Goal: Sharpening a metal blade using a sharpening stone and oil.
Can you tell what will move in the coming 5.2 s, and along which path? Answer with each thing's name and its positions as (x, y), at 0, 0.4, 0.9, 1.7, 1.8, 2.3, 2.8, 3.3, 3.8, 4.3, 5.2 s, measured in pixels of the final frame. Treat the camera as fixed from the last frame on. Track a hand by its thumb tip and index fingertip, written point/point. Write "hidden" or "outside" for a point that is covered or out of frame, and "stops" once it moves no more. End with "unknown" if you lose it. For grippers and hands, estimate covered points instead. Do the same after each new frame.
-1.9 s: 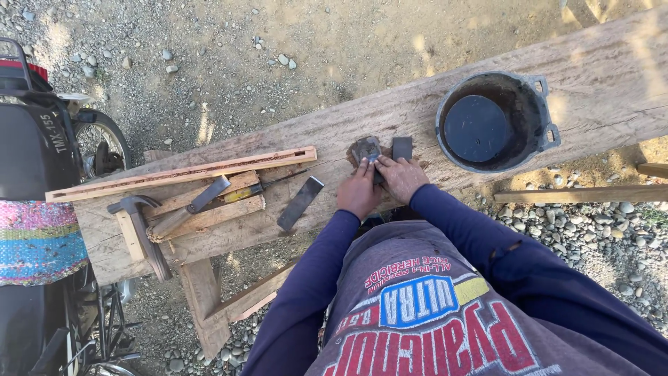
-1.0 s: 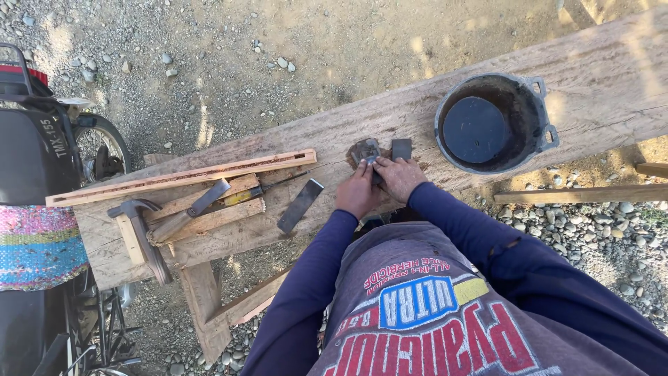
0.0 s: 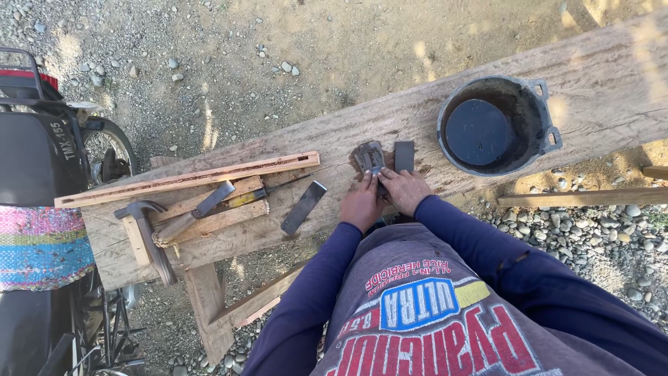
flat dark metal plane blade: (379, 184) (375, 167) (374, 165) (377, 176) (378, 180) (371, 165) (392, 185) (391, 213) (400, 231) (406, 243) (419, 233)
left hand: (382, 200)/(373, 175) (375, 181)/(369, 158) (375, 179)/(369, 156) (377, 190)/(371, 166) (377, 195)/(372, 171) (365, 168)/(361, 155) (365, 193)/(382, 187) (363, 218)/(384, 209) (364, 226)/(388, 220) (373, 234)/(399, 226) (398, 231)/(420, 237)
right hand: (385, 197)/(381, 173) (381, 178)/(376, 159) (381, 175)/(376, 155) (384, 188)/(379, 164) (385, 193)/(379, 169) (389, 174)/(390, 142) (420, 211)/(398, 167) (424, 222)/(400, 195) (457, 247)/(400, 211) (460, 260)/(407, 223) (427, 245)/(426, 228)

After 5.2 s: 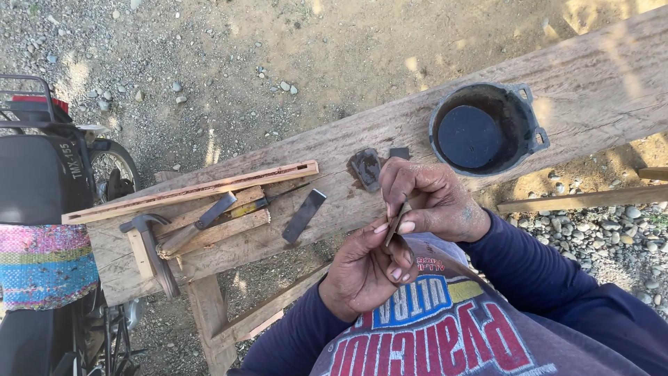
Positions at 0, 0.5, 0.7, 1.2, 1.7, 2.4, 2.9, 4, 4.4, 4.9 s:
flat dark metal plane blade: (396, 225) (390, 227) (388, 223) (360, 184) (396, 198) (395, 197) (396, 199) (396, 201) (398, 178) (403, 205)
left hand: (377, 225)/(398, 230) (372, 225)/(394, 224) (372, 226)/(389, 225) (353, 190)/(353, 187) (387, 208)/(397, 192) (391, 213)/(397, 197) (395, 214)/(394, 194) (394, 217)/(393, 195) (395, 193)/(393, 172) (393, 214)/(402, 197)
right hand: (400, 232)/(400, 218) (395, 232)/(395, 216) (398, 226)/(390, 213) (408, 186)/(412, 172) (403, 209)/(400, 189) (403, 212)/(400, 189) (403, 216)/(400, 191) (403, 218)/(399, 194) (403, 193)/(400, 170) (407, 215)/(406, 194)

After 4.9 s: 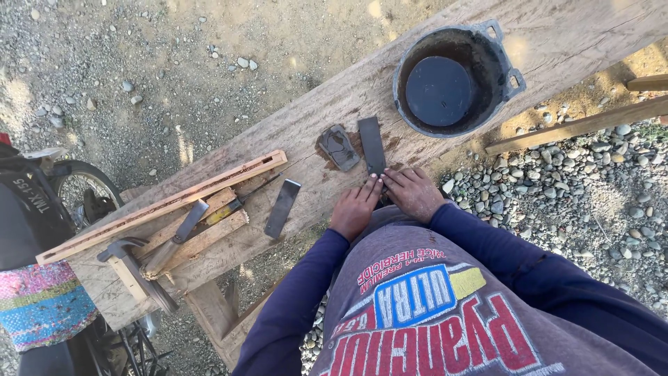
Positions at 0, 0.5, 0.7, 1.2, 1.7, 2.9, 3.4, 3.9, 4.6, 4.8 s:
flat dark metal plane blade: (382, 188) (438, 104) (445, 94) (440, 93) (456, 118) (394, 173) (395, 176) (395, 177) (395, 174) (390, 155)
left hand: (374, 199)/(379, 179) (438, 121)/(441, 101) (447, 104)/(450, 91) (445, 102)/(445, 90) (453, 145)/(458, 122) (396, 189)/(388, 165) (398, 194)/(389, 171) (397, 194)/(389, 170) (396, 193)/(390, 167) (393, 172)/(385, 148)
right hand: (389, 196)/(383, 175) (455, 191)/(464, 170) (488, 202)/(495, 191) (512, 217)/(513, 216) (485, 183)/(480, 177) (404, 189)/(394, 166) (405, 194)/(396, 170) (406, 192)/(397, 169) (406, 190)/(397, 166) (401, 169)/(391, 146)

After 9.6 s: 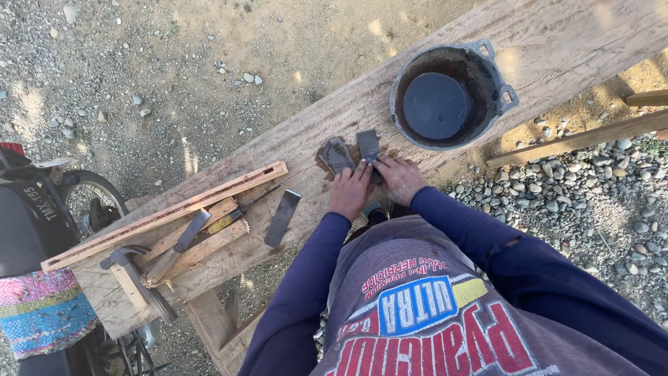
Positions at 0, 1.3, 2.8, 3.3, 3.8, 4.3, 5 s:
flat dark metal plane blade: (375, 171) (377, 179) (377, 169) (376, 175) (378, 192) stops
left hand: (375, 186)/(369, 164) (377, 193)/(372, 172) (379, 183)/(371, 161) (376, 189)/(371, 168) (379, 206)/(374, 184) stops
right hand: (383, 186)/(376, 161) (385, 194)/(377, 168) (386, 185)/(377, 161) (383, 192)/(377, 165) (388, 205)/(379, 181) stops

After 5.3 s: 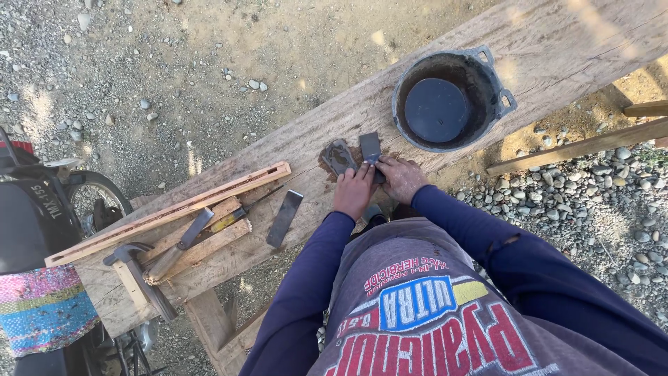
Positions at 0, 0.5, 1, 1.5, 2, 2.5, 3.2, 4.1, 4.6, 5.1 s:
flat dark metal plane blade: (377, 172) (379, 182) (379, 188) (379, 187) (351, 174) (376, 185) (387, 234) (379, 234) (386, 199) (372, 186)
left hand: (378, 185)/(372, 165) (380, 195)/(374, 174) (381, 202)/(374, 180) (378, 200)/(373, 179) (367, 178)/(365, 164) (343, 188)/(358, 187) (355, 248)/(384, 228) (363, 251)/(379, 224) (368, 221)/(382, 193) (348, 206)/(373, 182)
right hand: (386, 185)/(378, 162) (388, 196)/(379, 172) (389, 201)/(380, 177) (388, 200)/(380, 176) (384, 187)/(386, 153) (391, 205)/(382, 181) (388, 238)/(378, 234) (397, 218)/(373, 237) (409, 177)/(381, 197) (381, 184)/(361, 158)

